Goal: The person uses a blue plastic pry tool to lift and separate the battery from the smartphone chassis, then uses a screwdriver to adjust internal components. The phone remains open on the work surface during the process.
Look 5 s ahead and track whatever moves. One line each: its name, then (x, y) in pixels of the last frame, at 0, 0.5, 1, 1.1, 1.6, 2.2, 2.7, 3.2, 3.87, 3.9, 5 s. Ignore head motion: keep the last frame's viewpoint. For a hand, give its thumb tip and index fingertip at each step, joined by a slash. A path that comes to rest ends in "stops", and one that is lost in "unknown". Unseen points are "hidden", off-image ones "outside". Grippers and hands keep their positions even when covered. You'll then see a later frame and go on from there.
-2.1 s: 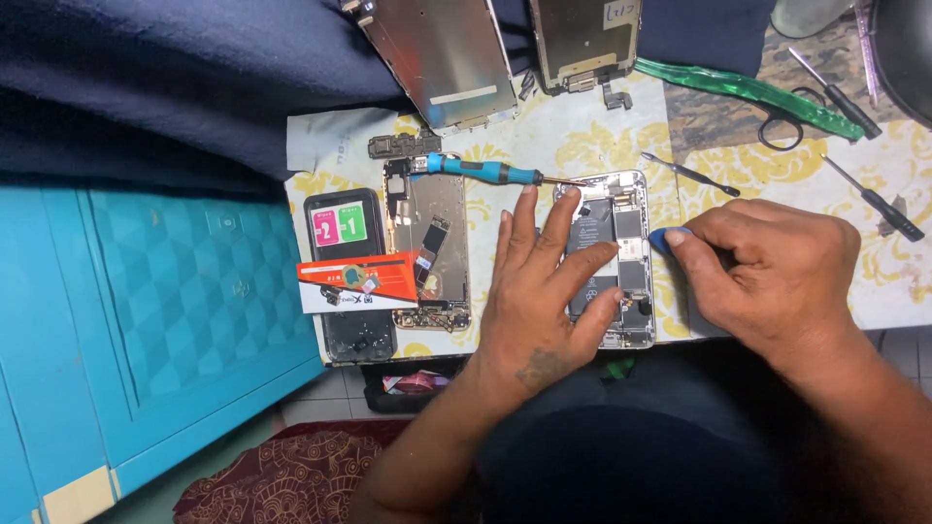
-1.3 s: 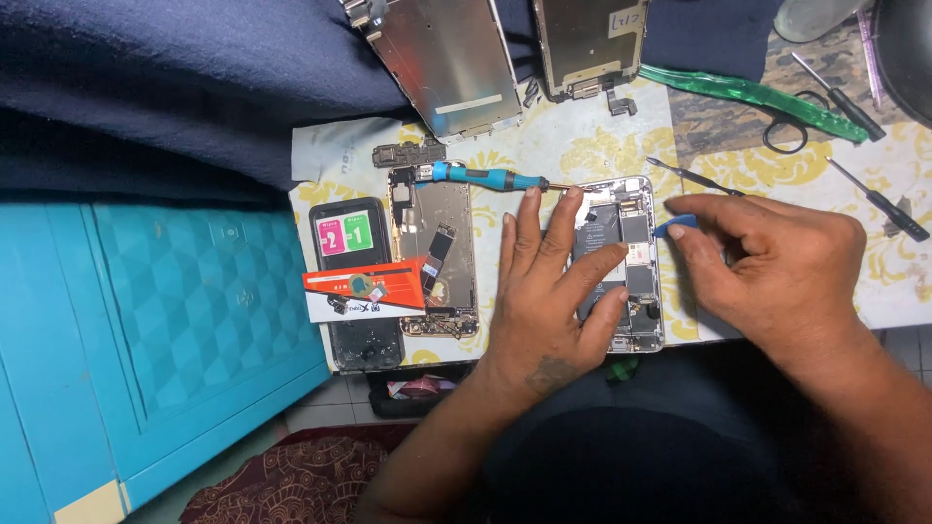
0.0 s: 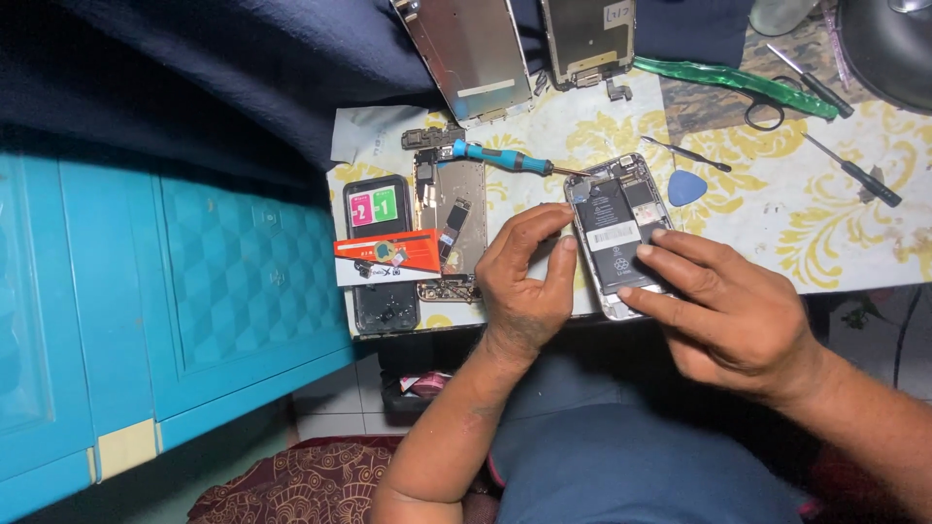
open smartphone chassis with battery: (620, 236) (639, 248) (666, 243) (668, 241) (647, 249) (614, 224) (608, 218) (610, 217) (612, 217) (613, 217) (581, 230)
small metal shield plate: (578, 191) (589, 205) (614, 199) (617, 198) (594, 211) (561, 195) (559, 193) hidden hidden hidden hidden
left hand: (565, 237)/(568, 215) (561, 232)/(564, 212) (542, 231)/(549, 206) (537, 231)/(543, 202) (516, 236)/(522, 199) (519, 232)/(519, 197) (552, 227)/(552, 192) (582, 230)/(567, 204) (584, 229)/(567, 182) (584, 229)/(566, 180) (542, 232)/(526, 160)
right hand: (678, 304)/(631, 293) (679, 311)/(654, 302) (705, 311)/(680, 300) (708, 306)/(684, 300) (699, 324)/(668, 309) (677, 311)/(641, 281) (666, 302)/(635, 277) (671, 304)/(638, 275) (669, 304)/(643, 280) (669, 303)/(642, 280) (632, 317)/(620, 300)

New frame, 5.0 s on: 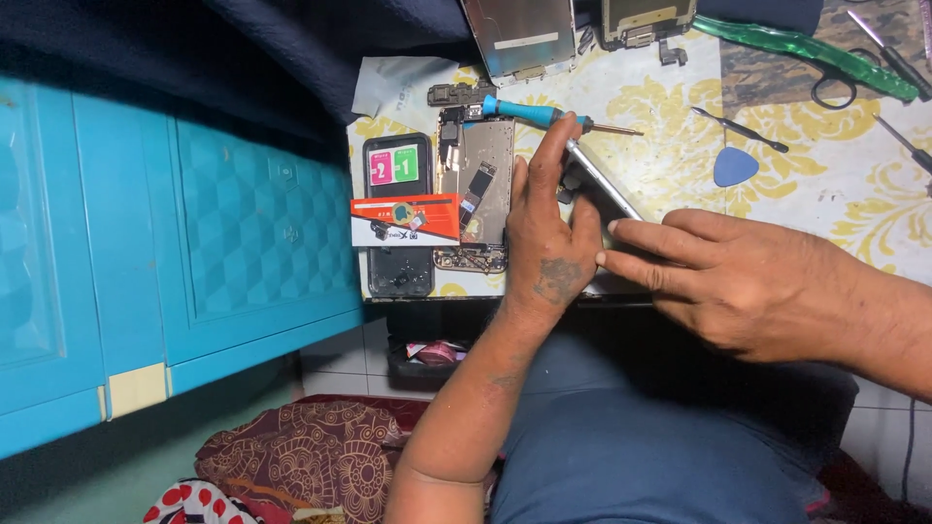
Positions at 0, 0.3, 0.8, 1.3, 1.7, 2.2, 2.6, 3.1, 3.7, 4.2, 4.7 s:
open smartphone chassis with battery: (617, 207) (639, 187) (673, 184) (660, 163) (635, 126) (632, 125) (644, 129) (641, 126) (636, 127) (640, 135) (640, 139)
left hand: (576, 206)/(569, 124) (589, 198)/(566, 116) (586, 195)/(566, 131) (629, 185)/(607, 123) (615, 152)/(591, 91) (611, 149)/(583, 86) (621, 152)/(590, 87) (626, 155)/(581, 86) (621, 156)/(572, 89) (669, 176)/(573, 56) (652, 170)/(574, 56)
right hand: (664, 302)/(651, 284) (693, 296)/(685, 271) (743, 276)/(694, 262) (723, 261)/(668, 254) (744, 189)/(744, 116) (672, 118)/(652, 48) (689, 143)/(653, 58) (681, 158)/(647, 51) (658, 169)/(665, 27) (663, 158)/(675, 10) (669, 156)/(673, 16)

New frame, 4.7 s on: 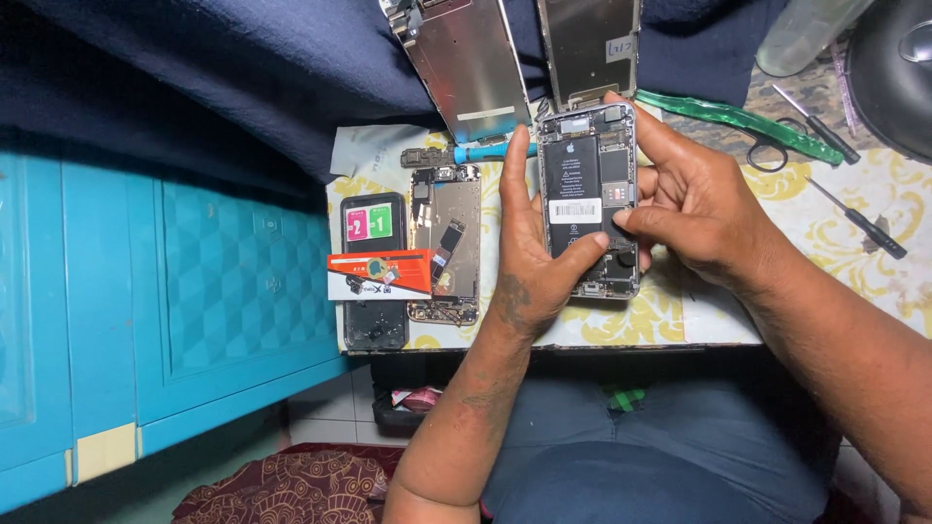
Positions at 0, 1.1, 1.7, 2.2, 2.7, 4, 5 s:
open smartphone chassis with battery: (588, 202) (587, 204) (594, 211) (592, 239) (593, 248) stops
left hand: (599, 233)/(524, 129) (586, 227)/(522, 133) (596, 233)/(526, 133) (589, 226)/(534, 136) (585, 238)/(552, 144) (589, 235)/(572, 183) (584, 226)/(566, 189)
right hand: (616, 218)/(611, 94) (629, 224)/(589, 114) (620, 209)/(607, 104) (620, 232)/(587, 135) (618, 218)/(587, 138) (624, 215)/(594, 195) (616, 189)/(621, 220)

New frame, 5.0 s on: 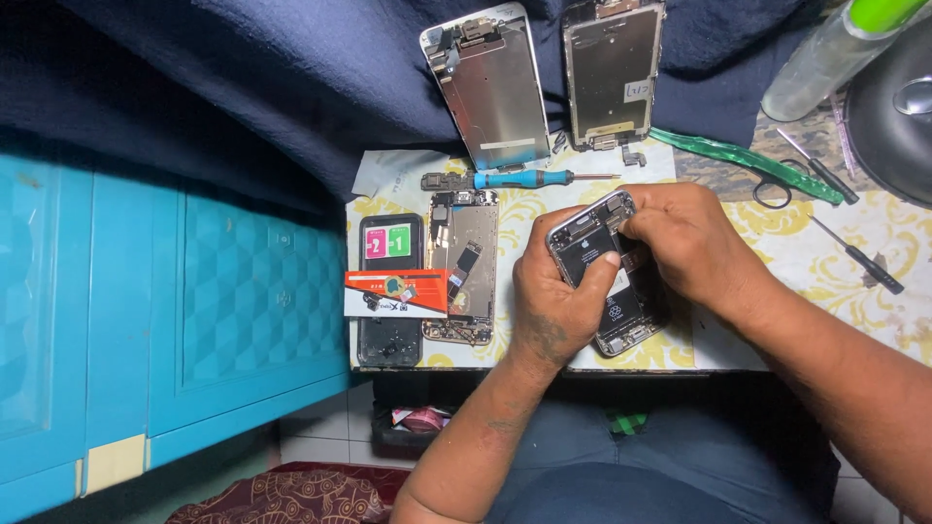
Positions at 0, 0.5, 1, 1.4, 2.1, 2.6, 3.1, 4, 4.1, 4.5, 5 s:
left hand: (601, 254)/(585, 218) (598, 252)/(583, 217) (597, 252)/(581, 217) (596, 250)/(581, 215) (594, 250)/(576, 217) (593, 246)/(576, 212) (595, 250)/(577, 213) (612, 248)/(585, 190) (612, 250)/(588, 191) (613, 251)/(586, 190) (610, 249)/(581, 186)
right hand: (631, 219)/(635, 249) (628, 224)/(623, 246) (626, 216)/(620, 245) (622, 216)/(614, 241) (625, 215)/(620, 242) (618, 210)/(605, 235) (607, 220)/(594, 238) (634, 256)/(593, 188) (636, 256)/(597, 186) stops

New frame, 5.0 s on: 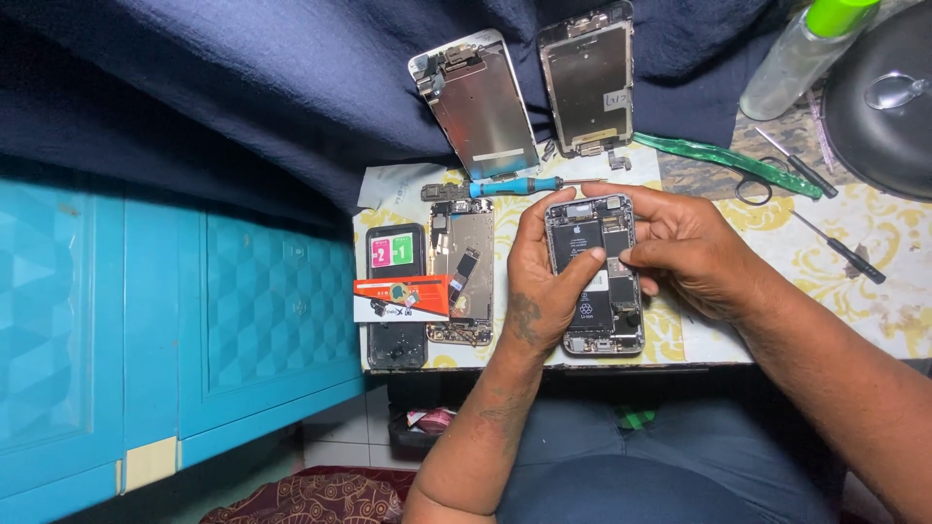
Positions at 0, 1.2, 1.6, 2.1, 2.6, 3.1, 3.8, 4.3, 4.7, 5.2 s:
left hand: (594, 250)/(566, 192) (592, 254)/(571, 215) (587, 253)/(576, 222) (590, 252)/(578, 219) (587, 252)/(577, 219) (595, 259)/(574, 219) (592, 254)/(569, 216) (593, 255)/(580, 219) stops
right hand: (624, 258)/(587, 190) (626, 263)/(595, 186) (628, 263)/(591, 186) (627, 262)/(593, 184) (628, 264)/(591, 187) (631, 263)/(599, 187) (623, 254)/(604, 186) (619, 252)/(601, 173) (623, 248)/(600, 183) (620, 252)/(599, 203)

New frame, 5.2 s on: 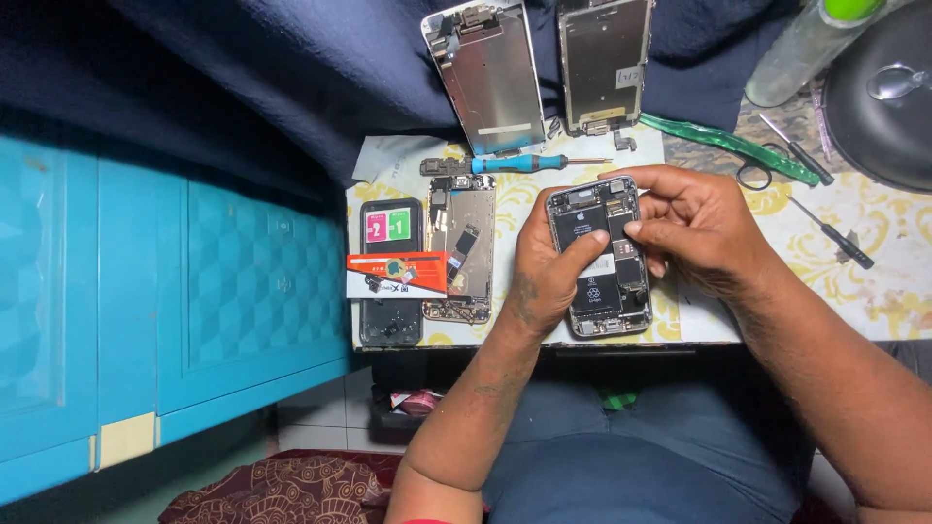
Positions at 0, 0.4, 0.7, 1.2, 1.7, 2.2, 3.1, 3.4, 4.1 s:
open smartphone chassis with battery: (600, 258) (599, 264) (599, 265) (590, 261) (589, 259) (586, 258) (512, 250) (544, 255) (564, 259)
left hand: (601, 234)/(586, 202) (606, 239)/(590, 199) (605, 239)/(589, 200) (587, 235)/(574, 194) (586, 233)/(574, 190) (583, 232)/(568, 189) (492, 228)/(489, 200) (531, 235)/(511, 187) (561, 234)/(540, 178)
right hand: (628, 229)/(607, 180) (625, 238)/(606, 180) (621, 239)/(603, 181) (708, 194)/(683, 158) (764, 170)/(737, 154) (855, 171)/(822, 164) (672, 233)/(655, 226) (575, 175)/(566, 163) (536, 181)/(540, 164)

